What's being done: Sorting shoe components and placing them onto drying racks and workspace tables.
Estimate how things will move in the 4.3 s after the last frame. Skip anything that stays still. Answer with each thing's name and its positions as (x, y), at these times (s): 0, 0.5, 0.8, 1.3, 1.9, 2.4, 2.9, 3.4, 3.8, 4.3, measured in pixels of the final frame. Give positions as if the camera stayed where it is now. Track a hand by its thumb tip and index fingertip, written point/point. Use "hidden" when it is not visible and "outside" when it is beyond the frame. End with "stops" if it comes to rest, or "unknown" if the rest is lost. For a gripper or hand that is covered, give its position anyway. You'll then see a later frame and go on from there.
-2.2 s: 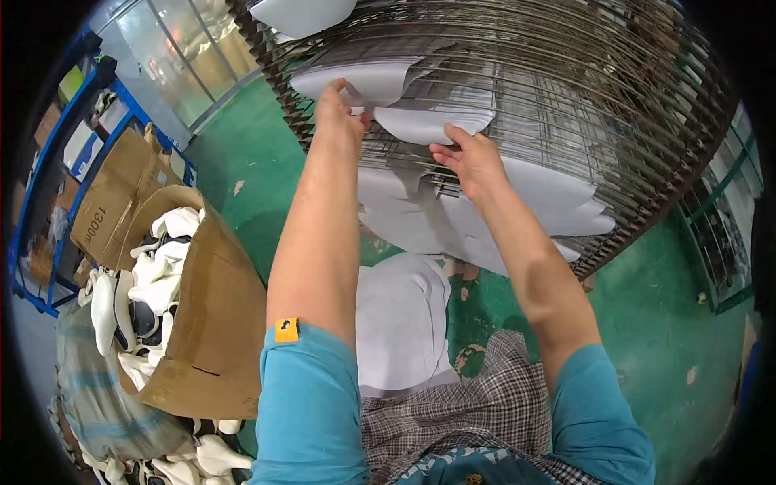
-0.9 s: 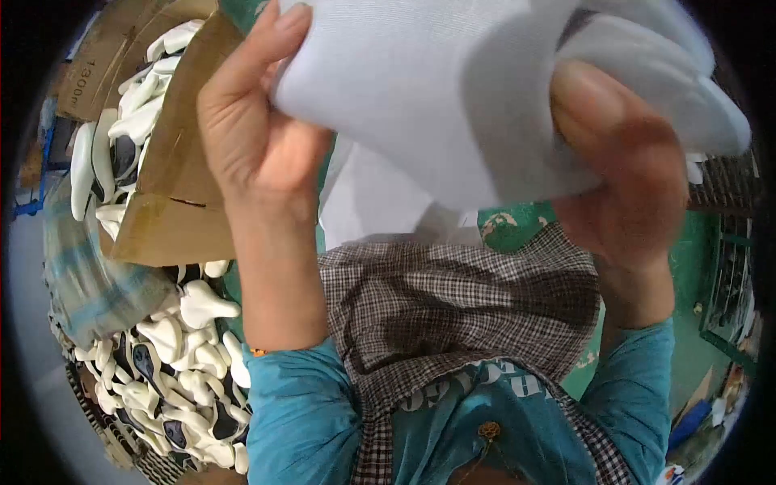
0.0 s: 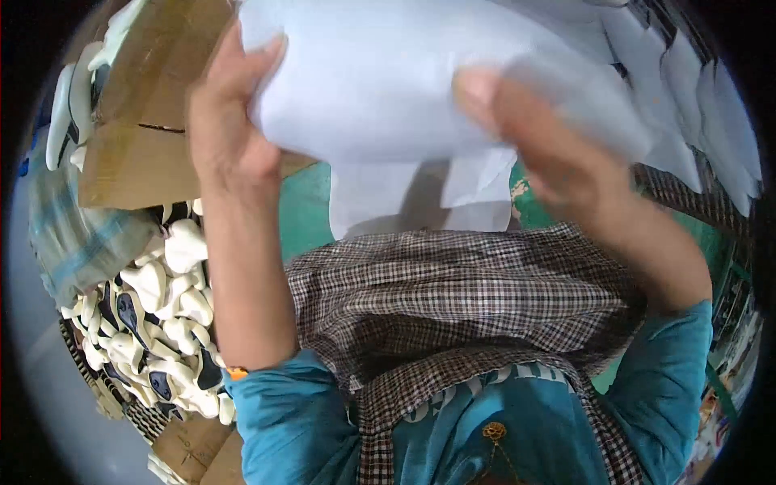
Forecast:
bunch of white fabric sheets: (418, 79) (476, 144) (517, 88) (517, 88) (517, 88) (517, 88) hidden hidden hidden hidden
bunch of white fabric sheets: (703, 109) (703, 109) (703, 109) (715, 106) hidden (725, 128) (625, 147) (452, 151) (414, 113) (472, 93)
left hand: (266, 45)/(278, 8) (368, 209)/(354, 198) (396, 137)/(387, 129) (640, 62)/(632, 56) (704, 83)/(706, 83) (703, 142)/(688, 102) (476, 237)/(479, 168) (284, 234)/(300, 155) (375, 220)/(372, 219) (389, 101)/(384, 97)
right hand: (476, 131)/(457, 96) (495, 166)/(488, 151) (624, 110)/(618, 106) (706, 151)/(700, 145) (734, 143)/(720, 134) (682, 179)/(680, 158) (635, 230)/(625, 207) (488, 50)/(472, 50) (520, 95)/(508, 99) (632, 14)/(623, 6)

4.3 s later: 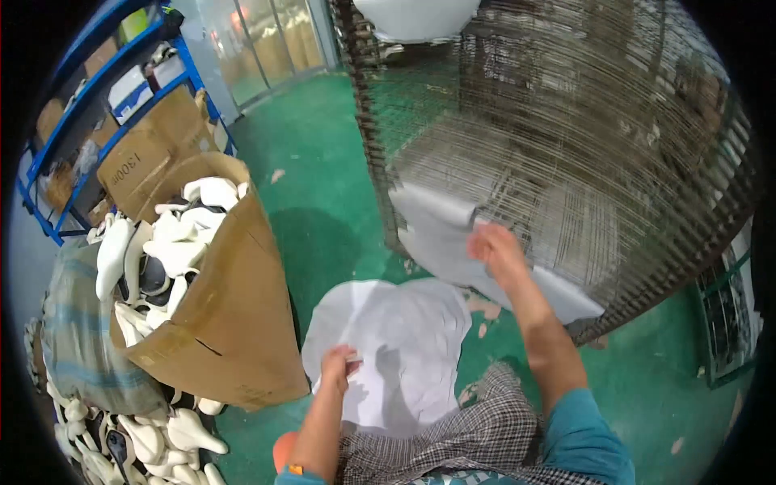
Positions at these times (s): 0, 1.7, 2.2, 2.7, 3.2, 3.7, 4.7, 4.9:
bunch of white fabric sheets: (416, 16) (401, 12) (428, 155) (334, 313) (329, 291) (387, 364) (383, 340) (383, 340)
bunch of white fabric sheets: (560, 285) (560, 285) (560, 285) (560, 285) (560, 285) (560, 285) (544, 284) (544, 292)
left hand: (354, 350)/(351, 347) (350, 70)/(371, 79) (249, 274)/(258, 239) (281, 290)/(289, 262) (282, 361)/(269, 331) (384, 441)/(382, 440) (443, 321)/(441, 317) (463, 303)/(461, 302)
right hand: (485, 234)/(482, 230) (378, 53)/(375, 63) (551, 146)/(484, 139) (414, 274)/(391, 278) (405, 252)/(407, 224) (438, 363)/(447, 341) (547, 319)/(555, 314) (549, 318)/(555, 312)

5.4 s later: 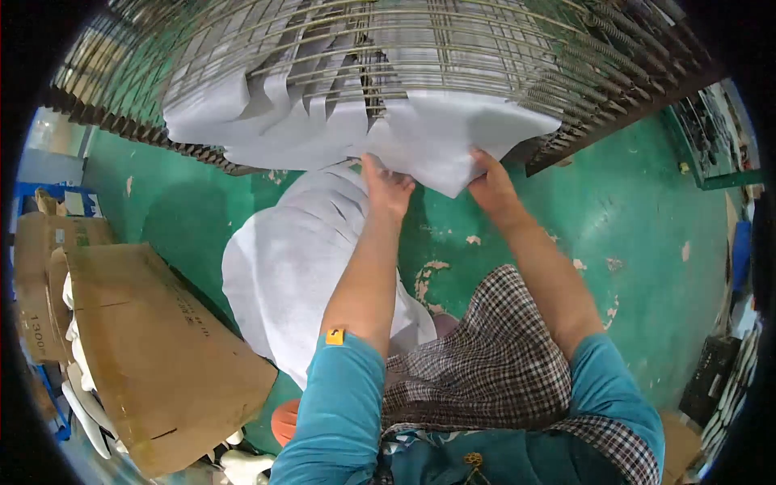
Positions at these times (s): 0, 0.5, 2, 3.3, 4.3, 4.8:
bunch of white fabric sheets: (455, 127) (456, 131) (167, 462) (321, 284) (321, 284) hidden
bunch of white fabric sheets: (255, 103) (255, 103) hidden (247, 110) (259, 116) (314, 231)
left hand: (365, 155)/(391, 166) (419, 128)/(428, 124) (133, 462)/(117, 406) (181, 148)/(211, 156) (237, 166)/(255, 160) (326, 361)/(320, 350)
right hand: (474, 150)/(471, 142) (485, 163)/(487, 150) (150, 484)/(114, 436) (309, 138)/(322, 135) (276, 155)/(284, 144) (361, 342)/(359, 344)

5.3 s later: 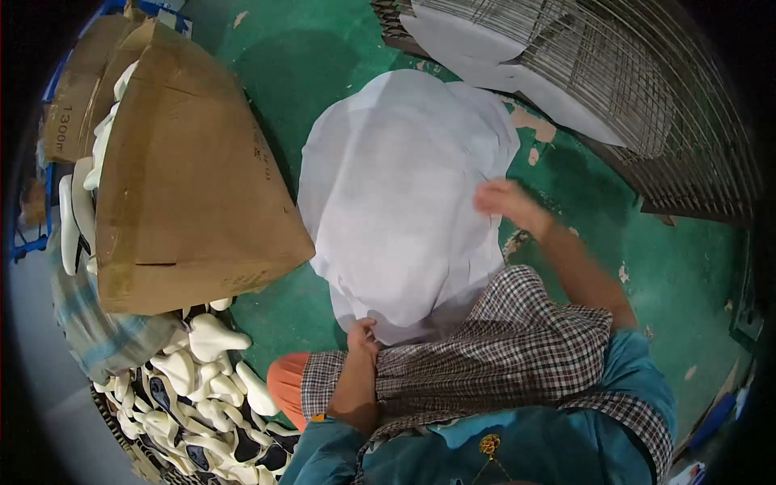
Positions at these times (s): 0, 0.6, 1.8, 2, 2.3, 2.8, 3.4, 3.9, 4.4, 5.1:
bunch of white fabric sheets: (400, 200) (448, 185) hidden hidden hidden hidden hidden hidden hidden hidden
bunch of white fabric sheets: (467, 36) (467, 36) (460, 94) (448, 151) (396, 213) hidden hidden hidden hidden hidden
white fabric sheet: (582, 109) (582, 109) (599, 130) (607, 132) (543, 93) (415, 199) (419, 208) hidden hidden hidden
large stack of white fabric sheets: (406, 206) (406, 206) (406, 206) (406, 206) (406, 206) (406, 206) (406, 206) (426, 193) (416, 180) (429, 180)
left hand: (378, 314)/(377, 308) (443, 92)/(449, 101) (408, 149)/(405, 143) (376, 252)/(373, 245) (371, 314)/(371, 310) (383, 311)/(348, 302) (371, 263)/(344, 268) (360, 242)/(361, 253) (362, 257)/(370, 249) (380, 247)/(395, 240)
right hand: (498, 207)/(492, 202) (519, 87)/(521, 87) (542, 137)/(536, 131) (527, 178)/(518, 169) (495, 112)/(484, 98) (436, 272)/(434, 261) (524, 187)/(521, 191) (492, 188)/(486, 193) (489, 183)/(476, 192) (506, 175)/(499, 171)

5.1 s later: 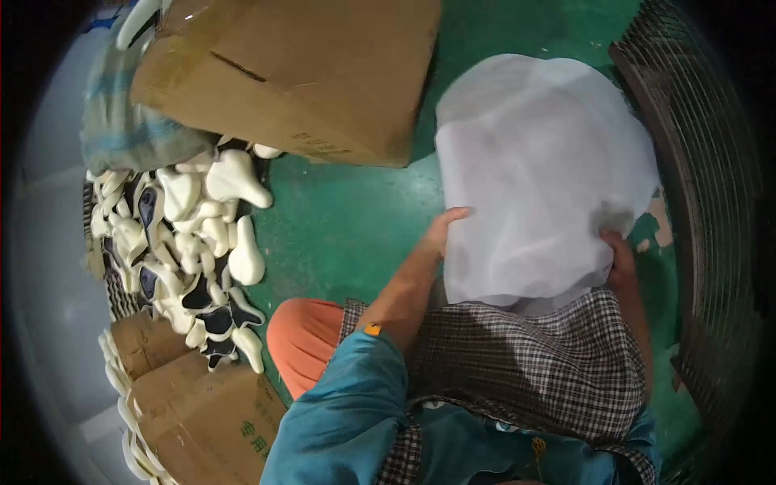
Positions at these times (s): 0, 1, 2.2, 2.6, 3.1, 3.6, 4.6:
large stack of white fabric sheets: (540, 182) hidden (85, 104) (89, 102) (89, 102) (89, 102) hidden
left hand: (467, 211)/(480, 213) outside/(423, 470) (94, 144)/(101, 157) (113, 164)/(120, 176) (128, 196)/(147, 208) (127, 99)/(135, 106) unknown

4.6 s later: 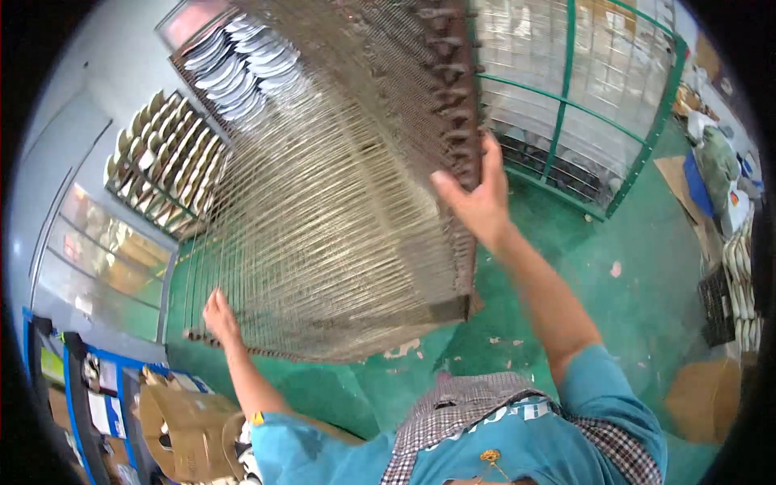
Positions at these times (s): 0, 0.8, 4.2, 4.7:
metal wire drying rack: (346, 206) (404, 206) (701, 358) (710, 343)
left hand: (219, 295)/(217, 292) (290, 329)/(281, 335) unknown
right hand: (437, 177)/(476, 127) (543, 126)/(561, 92) unknown

